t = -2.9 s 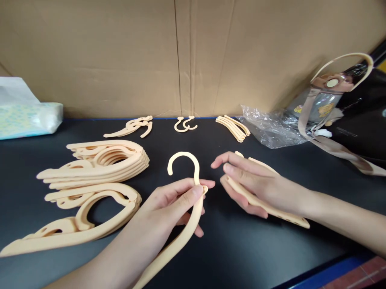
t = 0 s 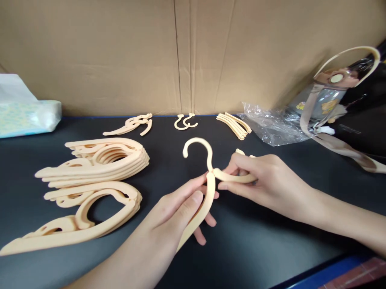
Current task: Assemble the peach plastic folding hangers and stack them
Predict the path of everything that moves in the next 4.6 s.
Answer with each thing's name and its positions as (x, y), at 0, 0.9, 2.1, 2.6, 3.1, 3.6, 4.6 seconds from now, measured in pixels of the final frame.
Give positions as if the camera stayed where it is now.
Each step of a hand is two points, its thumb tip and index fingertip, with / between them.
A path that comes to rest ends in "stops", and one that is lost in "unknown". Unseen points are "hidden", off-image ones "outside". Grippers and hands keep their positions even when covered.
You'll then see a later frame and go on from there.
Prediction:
peach folding hanger with hook: (210, 183) (226, 148) (230, 150) (233, 151) (234, 151) (236, 150) (235, 153)
peach hanger arm: (238, 178) (244, 147) (247, 148) (248, 150) (249, 150) (264, 150) (270, 151)
peach notched hanger end piece: (264, 165) (264, 165) (264, 165) (264, 165) (264, 165) (218, 182) (207, 195)
left hand: (209, 186)/(216, 179) (202, 204)/(203, 177) (206, 210)/(208, 177) (208, 212)/(215, 179) (211, 217)/(221, 180) (222, 225)/(217, 186) (207, 199)/(195, 210)
right hand: (221, 183)/(227, 183) (232, 147)/(245, 151) (237, 142)/(245, 149) (241, 156)/(258, 158) (250, 156)/(260, 164) (226, 184)/(234, 185) (219, 178)/(219, 179)

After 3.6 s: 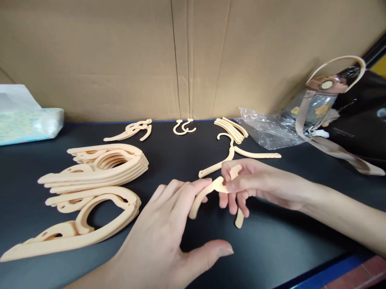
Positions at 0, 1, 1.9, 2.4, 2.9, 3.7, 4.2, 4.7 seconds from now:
peach folding hanger with hook: (231, 155) (231, 158) (231, 179) (232, 182) (233, 183) (233, 184) (235, 187) (235, 189)
peach hanger arm: (257, 155) (263, 155) (260, 163) (261, 165) (262, 165) (261, 166) stops
peach notched hanger end piece: (214, 186) (203, 199) (194, 208) (196, 210) (195, 211) (197, 207) hidden hidden
left hand: (219, 229)/(214, 190) (204, 203)/(192, 214) (199, 212)/(187, 221) (200, 215)/(186, 224) (200, 215)/(187, 224) (196, 212)/(187, 224) (193, 211)/(186, 230) (198, 217)/(188, 233)
right hand: (222, 188)/(230, 189) (216, 182)/(216, 183) (222, 204)/(219, 201) (223, 209)/(220, 206) (223, 210)/(220, 206) (222, 211)/(221, 208) (222, 213)/(218, 208) (221, 216)/(218, 211)

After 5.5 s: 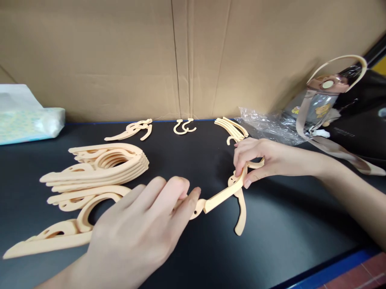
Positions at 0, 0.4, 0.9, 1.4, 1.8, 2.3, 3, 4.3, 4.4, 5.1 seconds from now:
peach folding hanger with hook: (238, 183) (234, 184) (231, 184) (224, 180) (215, 183) (200, 187) (201, 180) (182, 176) stops
peach hanger arm: (255, 165) (249, 173) (244, 180) (206, 150) (206, 164) (203, 169) (207, 186) (215, 207) (217, 207) (215, 203)
peach notched hanger end piece: (196, 209) (216, 181) (203, 180) (191, 180) (183, 179) (189, 169) (199, 163) (195, 154) (196, 154) (197, 151)
peach notched hanger end piece: (241, 205) (241, 205) (241, 205) (241, 205) (241, 205) (241, 205) (241, 205) (253, 199) (252, 199) (250, 191)
left hand: (179, 197)/(193, 187) (184, 212)/(217, 197) (201, 214)/(228, 202) (186, 202)/(210, 189) (188, 197)/(202, 191) (175, 199)/(195, 194) (203, 207)/(200, 187) (216, 220)/(218, 202) (218, 216)/(219, 201) (224, 210)/(225, 210)
right hand: (243, 189)/(240, 183) (233, 199)/(234, 185) (229, 201)/(224, 185) (233, 173)/(225, 180) (231, 189)/(224, 186) (222, 214)/(215, 208) (220, 180)/(209, 171) (249, 209)/(253, 203) (250, 207)/(252, 203) (240, 202)/(246, 200)

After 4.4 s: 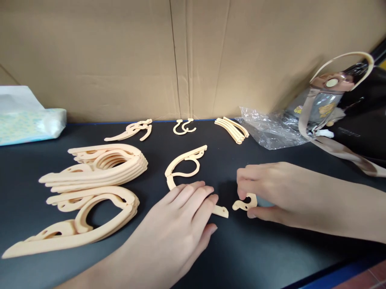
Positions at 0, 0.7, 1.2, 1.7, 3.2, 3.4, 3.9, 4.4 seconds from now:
peach folding hanger with hook: (181, 177) (183, 178) (180, 178) (181, 180) (192, 185) (196, 188) (205, 184) (219, 186)
peach hanger arm: (215, 210) (213, 205) (216, 209) (218, 213) (210, 205) (214, 211) (225, 198) (229, 192)
peach notched hanger end piece: (194, 155) (196, 152) (191, 150) (190, 147) (178, 146) (181, 147) (187, 148) (214, 163)
peach notched hanger end piece: (251, 201) (249, 193) (239, 210) (250, 216) (240, 199) (226, 194) (231, 185) (227, 178)
left hand: (215, 219)/(217, 203) (222, 213)/(223, 212) (220, 210)/(235, 215) (222, 214)/(229, 222) (202, 180)/(197, 169) (204, 180)/(197, 168) (206, 184)/(200, 169) (193, 197)/(221, 180)
right hand: (249, 209)/(251, 205) (238, 204)/(245, 202) (237, 220)/(242, 221) (233, 234)/(246, 229) (244, 205)/(245, 213) (247, 198)/(236, 214) (230, 203)/(228, 192) (239, 173)/(228, 172)

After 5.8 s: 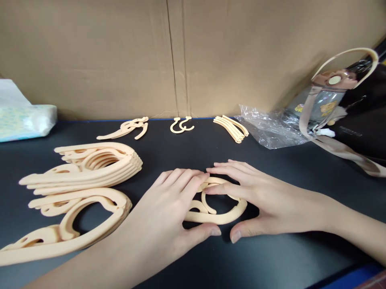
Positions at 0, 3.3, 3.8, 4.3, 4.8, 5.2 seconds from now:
peach folding hanger with hook: (211, 205) hidden hidden (57, 237) stops
right hand: (232, 242)/(205, 192) (228, 211)/(214, 196) (227, 210)/(214, 197) (202, 181)/(193, 174) (133, 125)/(133, 121) (139, 125)/(138, 126)

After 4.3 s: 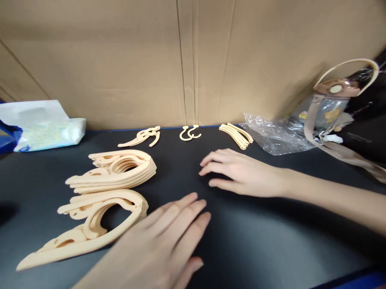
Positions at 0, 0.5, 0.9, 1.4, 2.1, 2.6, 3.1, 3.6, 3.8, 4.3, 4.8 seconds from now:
pair of peach hanger end pieces: (145, 134) (145, 134) (141, 137) (135, 142) (151, 126) (222, 195) (219, 198) stops
peach hanger hook: (192, 132) (192, 132) (192, 132) (192, 132) (192, 132) (192, 132) (192, 132) (192, 132) (193, 136) (188, 135) (202, 175)
left hand: (194, 258)/(209, 218) (228, 252)/(234, 218) (229, 252)/(234, 217) (228, 249)/(234, 216) (227, 250)/(233, 218) (210, 207)/(221, 182) (204, 207)/(208, 215) (200, 207)/(209, 215) (202, 209)/(209, 214) (203, 211)/(209, 214) (197, 211)/(211, 191)
right hand: (211, 184)/(202, 178) (149, 134)/(148, 130) (153, 133)/(152, 134) (140, 144)/(144, 137) (166, 130)/(172, 132) (235, 195)/(236, 191) (229, 201)/(225, 196) (204, 144)/(207, 153) (194, 141)/(196, 143) (186, 137)/(189, 141) (215, 178)/(214, 183)

